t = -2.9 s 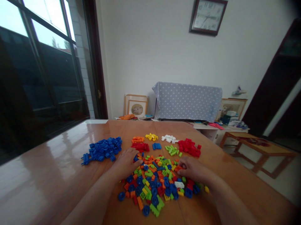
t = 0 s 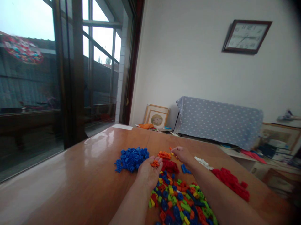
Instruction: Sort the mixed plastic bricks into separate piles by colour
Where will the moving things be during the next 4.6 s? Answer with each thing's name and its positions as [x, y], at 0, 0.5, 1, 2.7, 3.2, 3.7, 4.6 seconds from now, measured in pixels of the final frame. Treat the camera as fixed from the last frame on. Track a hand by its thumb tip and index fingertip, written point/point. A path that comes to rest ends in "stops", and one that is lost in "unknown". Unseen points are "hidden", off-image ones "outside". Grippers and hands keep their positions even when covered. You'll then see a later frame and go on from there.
small orange brick: [156, 162] [154, 161] [154, 161] [157, 158] [166, 148] hidden hidden
small orange brick: [154, 165] [154, 164] [152, 164] [154, 163] [151, 164] [151, 164] [160, 156]
left hand: [155, 159]/[154, 156] [154, 154]/[153, 157] [152, 157]/[153, 156] [154, 156]/[153, 154] [150, 156]/[151, 154] [145, 153]/[151, 154] [144, 150]/[155, 152]

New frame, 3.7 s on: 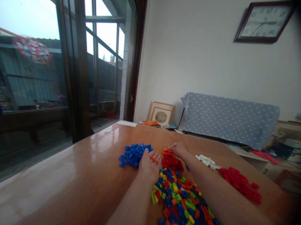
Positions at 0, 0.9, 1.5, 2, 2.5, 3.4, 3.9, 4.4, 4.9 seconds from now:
small orange brick: [154, 161] [164, 152] hidden hidden hidden hidden hidden hidden hidden
left hand: [148, 149]/[154, 150] [147, 147]/[158, 148] [143, 148]/[152, 150] [144, 148]/[153, 148] [155, 146]/[160, 153] [178, 164]/[175, 174] [183, 169]/[181, 176] [184, 174]/[184, 176] [186, 178]/[185, 182]
right hand: [169, 148]/[173, 151] [165, 151]/[166, 153] [171, 147]/[172, 147] [180, 146]/[181, 151] [229, 176]/[230, 184] [234, 177]/[235, 186] [231, 176]/[234, 185] [226, 178]/[229, 188] [218, 183]/[220, 192]

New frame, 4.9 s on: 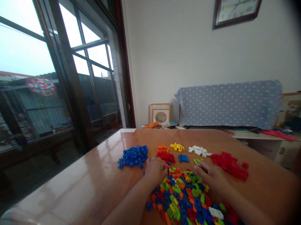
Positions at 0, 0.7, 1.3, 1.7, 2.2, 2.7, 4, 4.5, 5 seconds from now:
left hand: [169, 168]/[168, 171] [145, 154]/[146, 157] [144, 155]/[146, 155] [169, 169]/[172, 166] [176, 173]/[175, 169] [155, 159]/[151, 155] [137, 153]/[138, 154] [152, 160]/[154, 160] [166, 170]/[164, 172]

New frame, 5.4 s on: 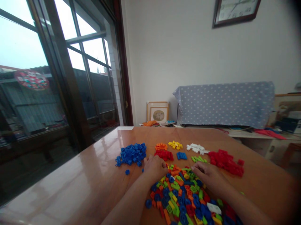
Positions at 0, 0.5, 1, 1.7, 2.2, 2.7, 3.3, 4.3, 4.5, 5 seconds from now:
long blue brick: hidden hidden [144, 171] [144, 171] [144, 171] [144, 171] [147, 167] [178, 171] [185, 160] [181, 153]
left hand: [166, 169]/[165, 170] [167, 170]/[166, 171] [137, 149]/[137, 149] [149, 172]/[148, 171] [141, 154]/[141, 157] [141, 162]/[143, 165] [141, 170]/[142, 169] [168, 166]/[168, 166] [154, 152]/[155, 154] [148, 148]/[149, 151]
right hand: [193, 168]/[196, 175] [193, 168]/[195, 174] [193, 168]/[197, 175] [194, 167]/[197, 175] [194, 168]/[197, 175] [194, 168]/[198, 175] [195, 167]/[198, 174] [183, 175]/[183, 178] [188, 164]/[189, 167] [184, 154]/[185, 157]

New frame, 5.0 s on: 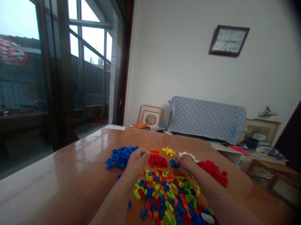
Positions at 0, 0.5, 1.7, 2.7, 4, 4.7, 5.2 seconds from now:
left hand: [149, 153]/[149, 156] [147, 153]/[147, 156] [132, 146]/[132, 147] [127, 145]/[129, 146] [172, 188]/[169, 185] [138, 163]/[135, 164] [132, 159]/[128, 160]
right hand: [179, 162]/[181, 165] [188, 159]/[189, 166] [180, 182]/[178, 184] [141, 198]/[136, 193] [188, 174]/[188, 180] stops

